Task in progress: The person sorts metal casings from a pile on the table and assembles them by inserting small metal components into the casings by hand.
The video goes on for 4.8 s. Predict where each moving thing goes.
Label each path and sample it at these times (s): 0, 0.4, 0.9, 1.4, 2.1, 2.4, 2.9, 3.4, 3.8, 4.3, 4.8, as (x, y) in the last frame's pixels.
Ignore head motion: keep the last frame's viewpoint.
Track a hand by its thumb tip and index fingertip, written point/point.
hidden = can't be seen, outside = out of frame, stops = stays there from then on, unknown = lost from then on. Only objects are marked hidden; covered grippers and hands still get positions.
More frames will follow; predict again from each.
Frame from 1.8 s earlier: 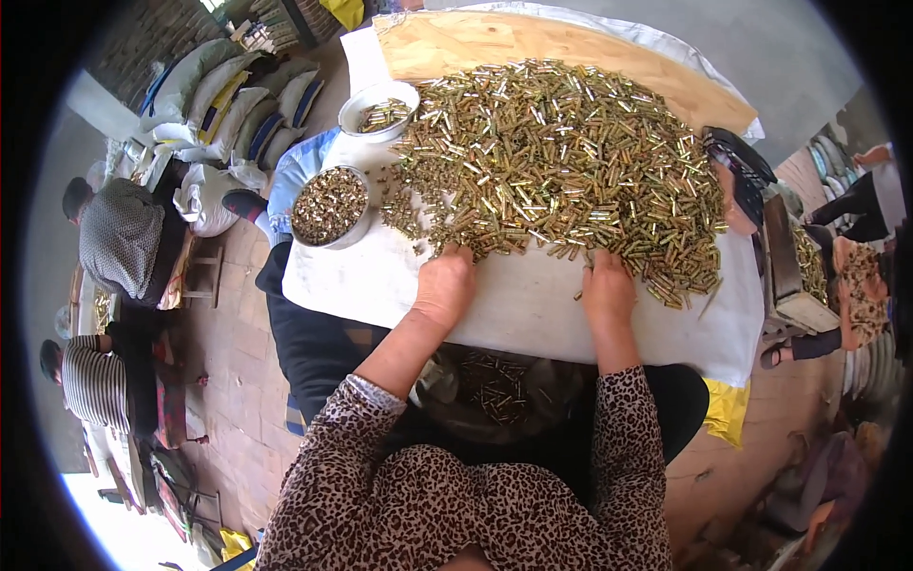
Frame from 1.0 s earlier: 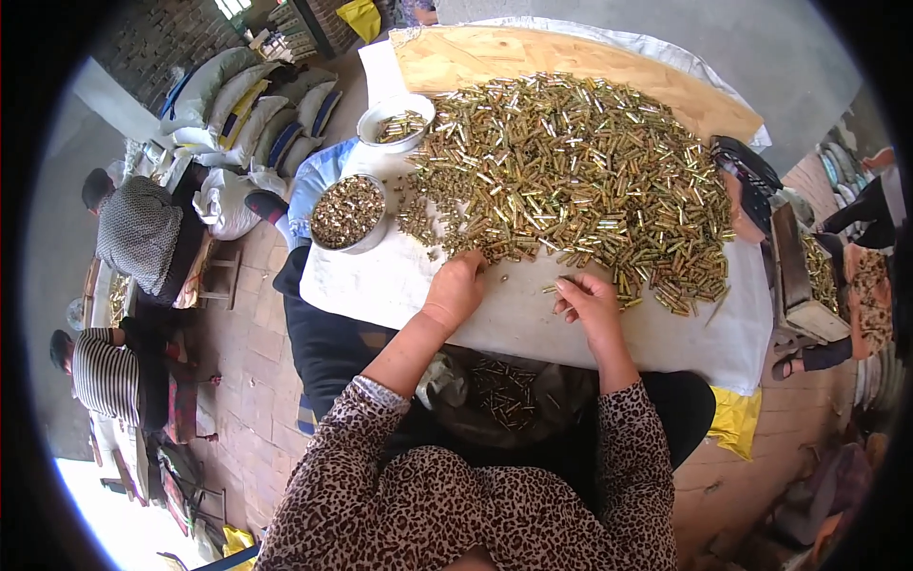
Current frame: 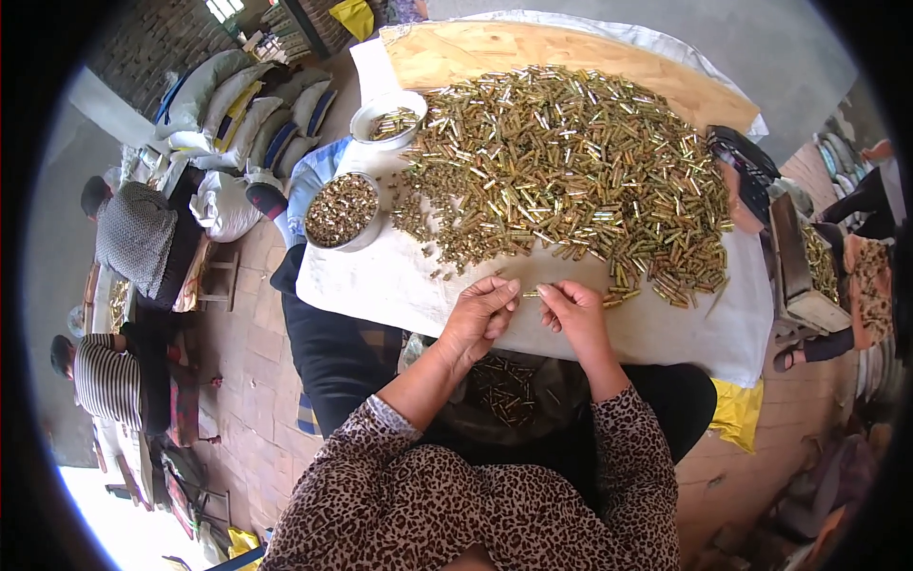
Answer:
brass-colored metal casing: (531, 294) (534, 295) (539, 297) (530, 314) hidden hidden hidden hidden hidden hidden hidden
brass-colored metal casing: hidden hidden hidden hidden hidden (527, 283) (516, 320) (521, 332) (512, 341) hidden hidden
brass-colored metal casing: hidden hidden hidden hidden hidden hidden (551, 297) (551, 297) (551, 297) (549, 297) (519, 330)
left hand: (512, 284)/(512, 292) (517, 296)/(527, 286) (523, 301)/(523, 296) (516, 314)/(519, 308) (505, 271)/(503, 268) (495, 282)/(494, 281) (498, 311)/(499, 314) (508, 328)/(503, 329) (498, 334)/(501, 336) (456, 280)/(453, 274) (508, 328)/(512, 323)
right hand: (543, 286)/(542, 300) (546, 284)/(545, 302) (550, 282)/(549, 307) (536, 295)/(536, 317) (531, 254)/(532, 245) (532, 278)/(533, 271) (530, 313)/(530, 324) (533, 324)/(534, 340) (522, 330)/(521, 341) (548, 300)/(557, 290) (539, 322)/(535, 330)

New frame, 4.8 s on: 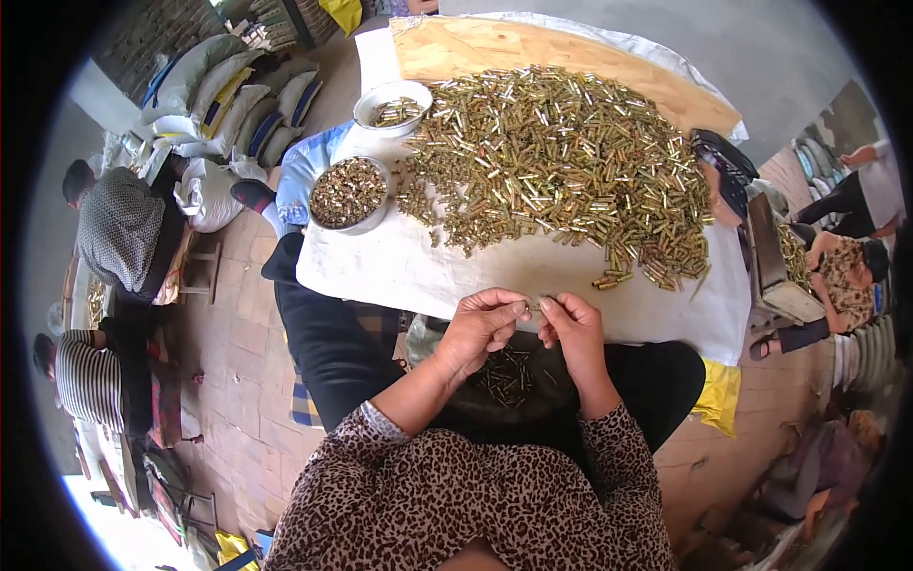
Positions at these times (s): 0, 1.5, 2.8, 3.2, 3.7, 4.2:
brass-colored metal casing: hidden hidden (529, 281) (525, 317) (529, 324) hidden
left hand: (519, 306)/(523, 301) (481, 252)/(481, 233) (496, 294)/(498, 290) (508, 315)/(514, 309) (514, 329)/(517, 320) (511, 335)/(519, 330)
right hand: (547, 300)/(542, 308) (538, 226)/(529, 207) (533, 292)/(534, 285) (541, 312)/(535, 319) (544, 312)/(539, 325) (538, 303)/(541, 313)

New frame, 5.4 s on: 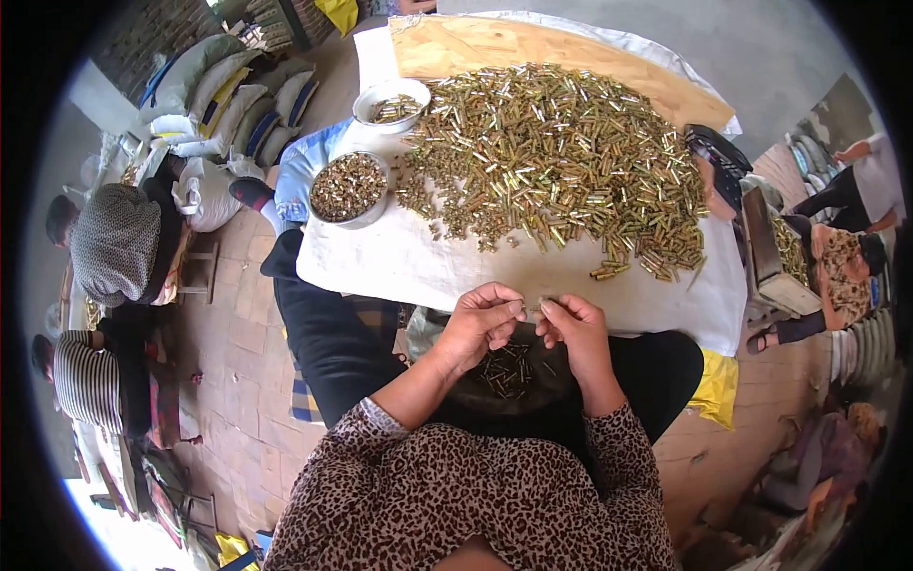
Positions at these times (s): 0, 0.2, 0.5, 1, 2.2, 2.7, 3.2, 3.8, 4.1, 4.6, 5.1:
brass-colored metal casing: hidden hidden hidden hidden (531, 292) (530, 305) (546, 279) (526, 308) (528, 312) (526, 316) hidden
left hand: (517, 303)/(517, 300) (517, 303)/(519, 301) (518, 303)/(519, 303) (516, 311)/(518, 308) (487, 271)/(482, 269) (515, 303)/(516, 299) (510, 302)/(515, 299) (513, 306)/(515, 304) (517, 310)/(518, 308) (516, 315)/(514, 310) (504, 290)/(504, 285)
right hand: (549, 303)/(543, 304) (546, 301)/(541, 311) (546, 300)/(541, 314) (537, 304)/(534, 317) (538, 289)/(537, 284) (543, 301)/(542, 304) (544, 296)/(543, 288) (541, 300)/(535, 310) (543, 299)/(538, 313) (538, 302)/(532, 311) (550, 248)/(562, 247)

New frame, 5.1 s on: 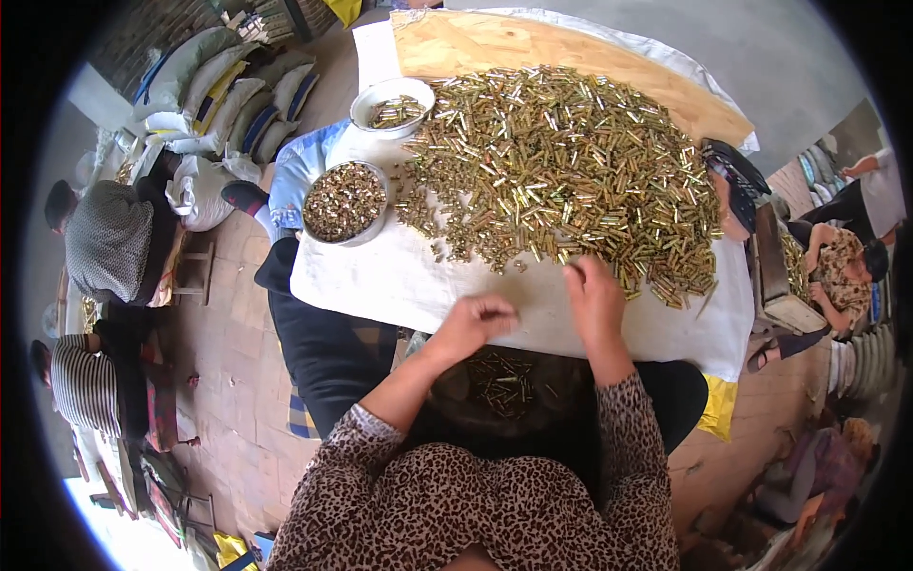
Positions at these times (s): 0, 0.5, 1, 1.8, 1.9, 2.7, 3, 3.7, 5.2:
brass-colored metal casing: hidden hidden (547, 325) (549, 351) (543, 363) hidden hidden hidden hidden
brass-colored metal casing: hidden hidden hidden hidden hidden hidden (560, 302) (538, 338) (532, 312)
left hand: (511, 318)/(511, 312) (500, 274)/(497, 270) (528, 324)/(530, 319) (530, 353)/(537, 345) (532, 366)/(540, 357) (523, 273)/(522, 268) (519, 285)/(517, 274) (520, 338)/(522, 334) (518, 306)/(520, 303)
right hand: (560, 275)/(573, 272) (567, 272)/(572, 264) (562, 323)/(559, 328) (563, 337)/(560, 354) (554, 344)/(552, 360) (568, 263)/(576, 266) (569, 290)/(567, 286) (553, 331)/(550, 341) (544, 299)/(538, 312)

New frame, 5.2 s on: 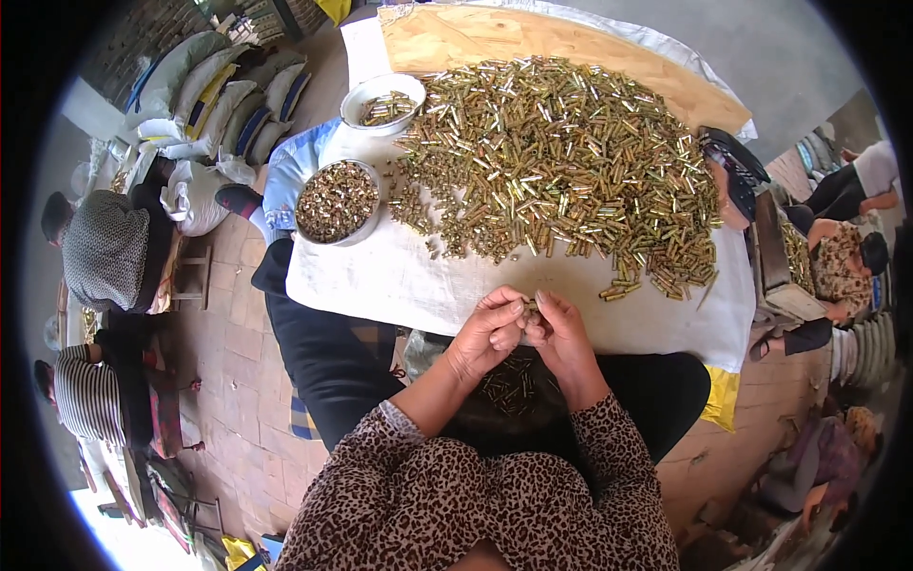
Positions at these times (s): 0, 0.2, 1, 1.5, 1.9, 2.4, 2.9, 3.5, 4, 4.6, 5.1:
brass-colored metal casing: hidden hidden (555, 283) (557, 300) (540, 298) (527, 326) (530, 341) (538, 350) (521, 349) hidden hidden
brass-colored metal casing: hidden hidden hidden hidden hidden hidden hidden hidden hidden (530, 263) (526, 313)
left hand: (515, 301)/(517, 298) (512, 313)/(517, 313) (510, 262)/(506, 261) (498, 266)/(493, 262) (528, 296)/(525, 293) (511, 322)/(511, 319) (510, 339)/(514, 333) (522, 357)/(526, 349) (504, 351)/(510, 343) (485, 266)/(480, 265) (513, 317)/(515, 310)
right hand: (541, 293)/(536, 306) (545, 297)/(541, 313) (555, 278)/(554, 266) (552, 310)/(550, 303) (549, 306)/(548, 298) (541, 324)/(538, 323) (547, 331)/(540, 341) (552, 333)/(549, 351) (526, 329)/(524, 347) (531, 262)/(535, 252) (541, 305)/(534, 310)

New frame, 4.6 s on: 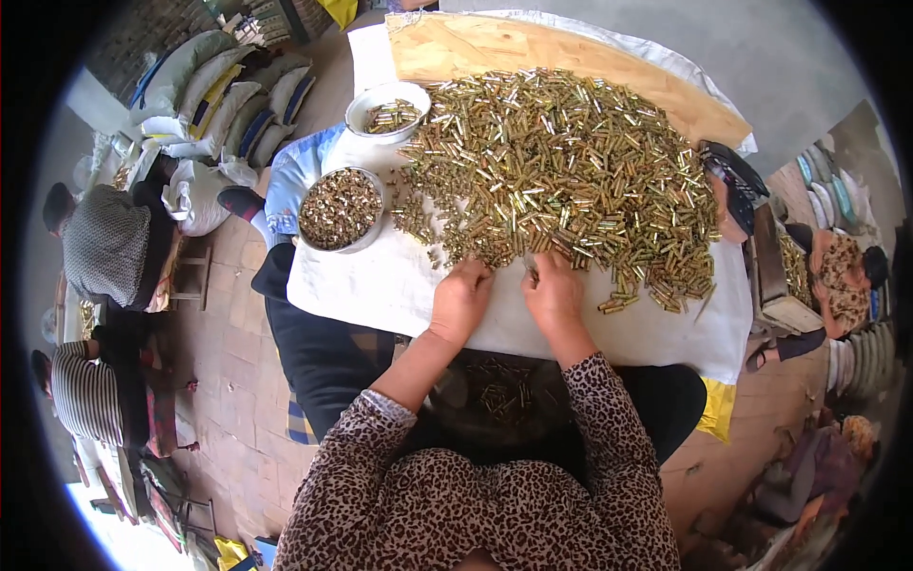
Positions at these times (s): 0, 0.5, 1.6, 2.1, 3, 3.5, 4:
brass-colored metal casing: (532, 274) (527, 324) (529, 343) (529, 347) hidden hidden hidden
bunch of brass-colored casings: hidden hidden hidden hidden (517, 238) (531, 280) (545, 282)
left hand: (487, 276)/(482, 276) (514, 328)/(517, 321) (510, 345)/(519, 335) (512, 349)/(514, 344) (502, 269)/(509, 243) (496, 303)/(512, 285) (517, 299)/(524, 293)
right hand: (532, 274)/(537, 263) (542, 317)/(535, 322) (546, 333)/(538, 347) (544, 337)/(540, 353) (538, 251)/(537, 232) (567, 306)/(565, 289) (556, 304)/(570, 289)

